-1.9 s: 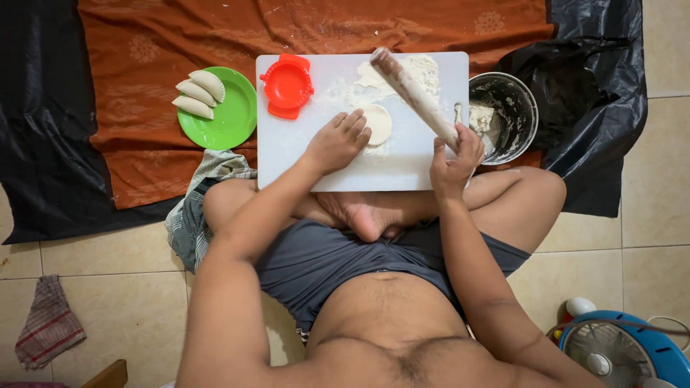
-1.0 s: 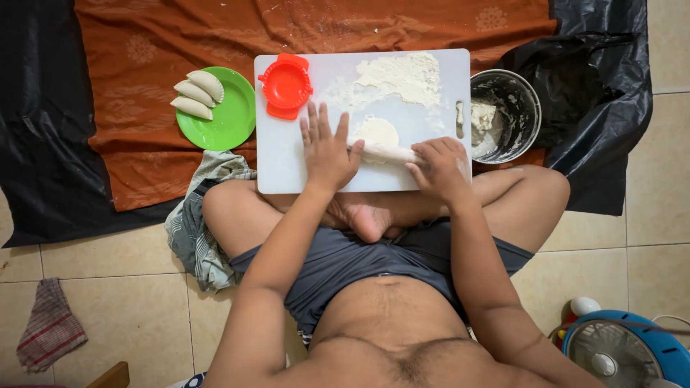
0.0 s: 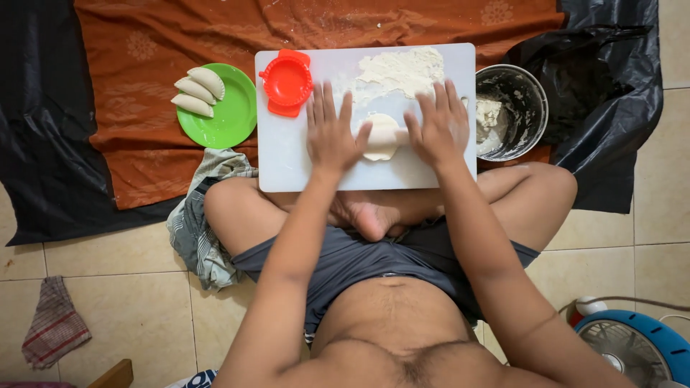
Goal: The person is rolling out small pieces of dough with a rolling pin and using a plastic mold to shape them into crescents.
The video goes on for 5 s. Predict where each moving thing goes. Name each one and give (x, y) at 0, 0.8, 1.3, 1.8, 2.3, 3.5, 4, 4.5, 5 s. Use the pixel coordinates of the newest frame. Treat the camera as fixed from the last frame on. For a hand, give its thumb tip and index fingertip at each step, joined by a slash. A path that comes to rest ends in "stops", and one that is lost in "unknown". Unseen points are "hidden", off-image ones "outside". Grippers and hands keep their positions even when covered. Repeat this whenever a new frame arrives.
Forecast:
floury wooden rolling pin: (388, 137) (381, 149) (385, 119) (383, 151) (421, 112) (381, 125) (381, 149) (378, 107) (381, 145)
left hand: (370, 122)/(349, 90) (363, 142)/(336, 111) (370, 91)/(345, 63) (339, 162)/(324, 142) (393, 149)/(373, 121) (360, 90)/(334, 63) (365, 136)/(346, 103) (357, 56)/(335, 33) (360, 130)/(337, 107)
right hand: (406, 112)/(419, 95) (396, 145)/(419, 116) (403, 86)/(425, 74) (410, 165)/(415, 141) (437, 138)/(458, 124) (398, 99)/(411, 84) (403, 150)/(413, 130) (399, 60)/(415, 51) (398, 146)/(420, 123)

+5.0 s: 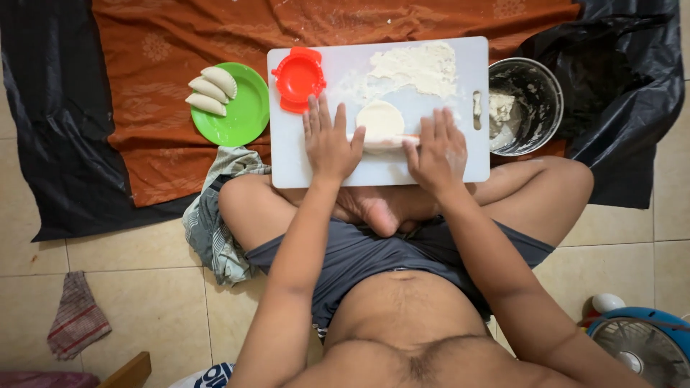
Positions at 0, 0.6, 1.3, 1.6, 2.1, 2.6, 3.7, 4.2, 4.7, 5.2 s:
floury wooden rolling pin: (386, 141) (383, 122) (418, 103) (422, 103) (423, 99) (367, 157) (354, 124) (355, 133) (383, 130) (426, 88)
flat round piece of dough: (379, 125) (379, 125) (376, 128) (376, 129) (350, 139) (350, 133) (350, 133) (350, 133) (350, 133) (362, 142)
left hand: (365, 127)/(342, 105) (366, 94)/(341, 72) (389, 145)/(365, 111) (375, 120)/(360, 115) (345, 134)/(338, 131) (331, 144)/(311, 126) (329, 88)/(302, 66) (330, 108)/(307, 90) (281, 150)/(283, 143) (353, 132)/(330, 112)
right hand: (403, 142)/(425, 119) (404, 106)/(422, 85) (436, 148)/(454, 130) (441, 149)/(458, 130) (440, 147)/(455, 130) (395, 163)/(392, 151) (372, 83)/(384, 72) (372, 112)/(384, 89) (418, 147)/(419, 145) (447, 132)/(466, 118)

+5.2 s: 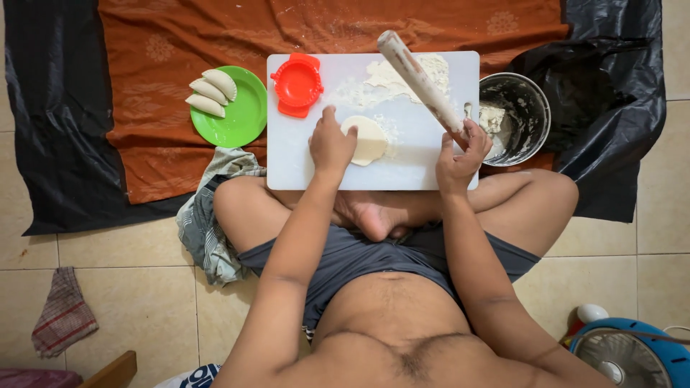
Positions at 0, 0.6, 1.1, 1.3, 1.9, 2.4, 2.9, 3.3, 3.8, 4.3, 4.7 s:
floury wooden rolling pin: (427, 91) (425, 90) (421, 94) (420, 93) (410, 98) (369, 161) (351, 134) (358, 150) (354, 125) stops
flat round piece of dough: (363, 140) (376, 152) (350, 133) (320, 122) (342, 146) (336, 130) stops
left hand: (355, 130)/(334, 111) (374, 153)/(354, 140) (348, 139)/(338, 133) (328, 138)/(325, 131) (369, 157)/(351, 142) (335, 148)/(320, 131) (323, 89)/(307, 75) (338, 134)/(312, 113) (326, 86)/(312, 72) (328, 101)/(303, 81) (325, 110)/(300, 92)
right hand: (445, 133)/(464, 121) (445, 132)/(465, 120) (442, 133)/(463, 122) (442, 132)/(461, 122) (438, 133)/(454, 122) (396, 166)/(394, 152) (372, 100)/(384, 82) (382, 147)/(391, 121) (369, 100)/(376, 77) (368, 100)/(377, 79) (370, 111)/(379, 94)

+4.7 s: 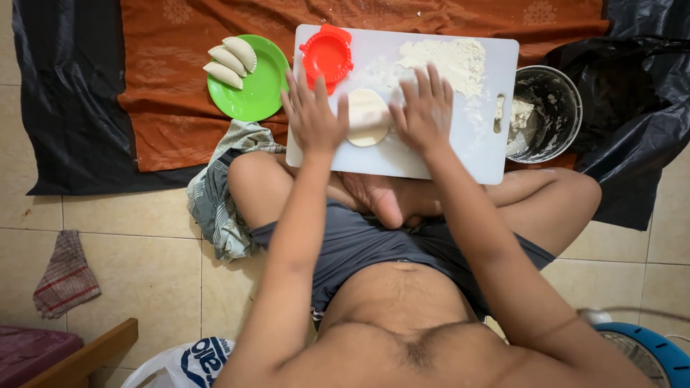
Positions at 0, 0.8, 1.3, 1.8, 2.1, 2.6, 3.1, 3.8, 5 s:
floury wooden rolling pin: (371, 116) (364, 101) (363, 106) (364, 103) (374, 135) (433, 88) (480, 74) (374, 138) (364, 120)
left hand: (345, 96)/(320, 74) (329, 62)/(309, 47) (342, 91)/(310, 62) (343, 79)/(309, 54) (358, 144)/(322, 119) (374, 148)/(370, 123) (367, 125)/(364, 127) (346, 128)/(324, 100) (343, 94)/(309, 62)
right hand: (392, 101)/(404, 84) (379, 57)/(399, 41) (382, 78)/(397, 56) (387, 68)/(402, 53) (397, 144)/(408, 116) (459, 130)/(474, 113) (481, 120)/(472, 116) (408, 156)/(405, 134) (385, 97)/(410, 68)

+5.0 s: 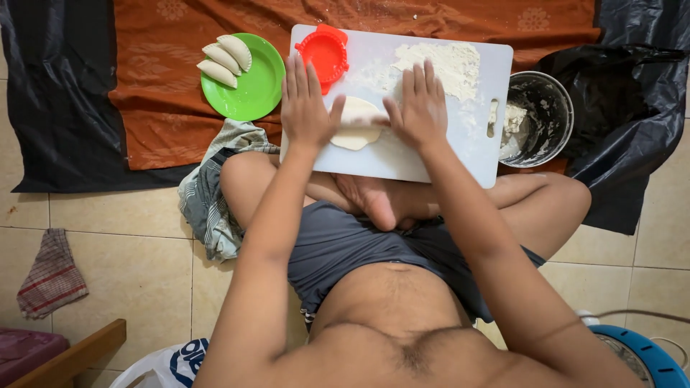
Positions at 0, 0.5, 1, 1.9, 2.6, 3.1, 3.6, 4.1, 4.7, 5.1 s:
floury wooden rolling pin: (363, 121) (359, 146) (362, 116) (366, 113) (365, 97) (368, 144) (365, 135) (365, 105) (364, 132) (364, 99)
left hand: (343, 95)/(310, 61) (342, 148)/(306, 116) (340, 91)/(308, 60) (341, 94)/(313, 63) (344, 70)/(311, 45) (351, 154)/(316, 123) (345, 112)/(314, 88) (348, 89)/(319, 60) (350, 131)/(316, 100) (344, 74)/(315, 43)
right hand: (384, 98)/(409, 70) (379, 159)/(400, 123) (385, 95)/(409, 70) (390, 89)/(403, 67) (381, 58)/(401, 38) (385, 150)/(406, 117) (384, 123)/(401, 95) (378, 80)/(394, 62) (377, 138)/(394, 108) (380, 73)/(401, 49)

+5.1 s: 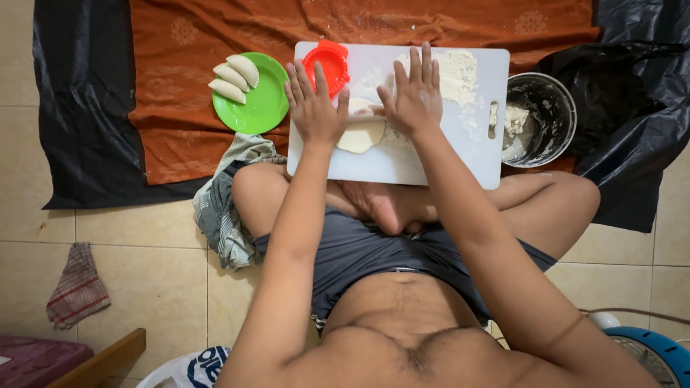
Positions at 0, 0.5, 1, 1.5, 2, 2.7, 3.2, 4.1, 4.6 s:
floury wooden rolling pin: (363, 112) (367, 161) (429, 88) (438, 88) stops
flat round piece of dough: (358, 125) (358, 125) (360, 133) (369, 134) (390, 137) (388, 139) (391, 138) (393, 137) (393, 143)
left hand: (345, 89)/(316, 63) (323, 173)/(300, 150) (366, 150)/(340, 117) (361, 130)/(345, 128) (385, 137)/(378, 119) (380, 137)/(375, 120) (380, 138)/(376, 121) (381, 137)/(379, 120) (382, 142)/(380, 127)
right hand: (379, 86)/(400, 62) (396, 172)/(398, 154) (451, 113)/(461, 95) (437, 132)/(448, 121) (434, 143)/(440, 130) (414, 152)/(422, 123) (409, 153)/(415, 124) (420, 146)/(431, 120) (424, 139)/(435, 116)

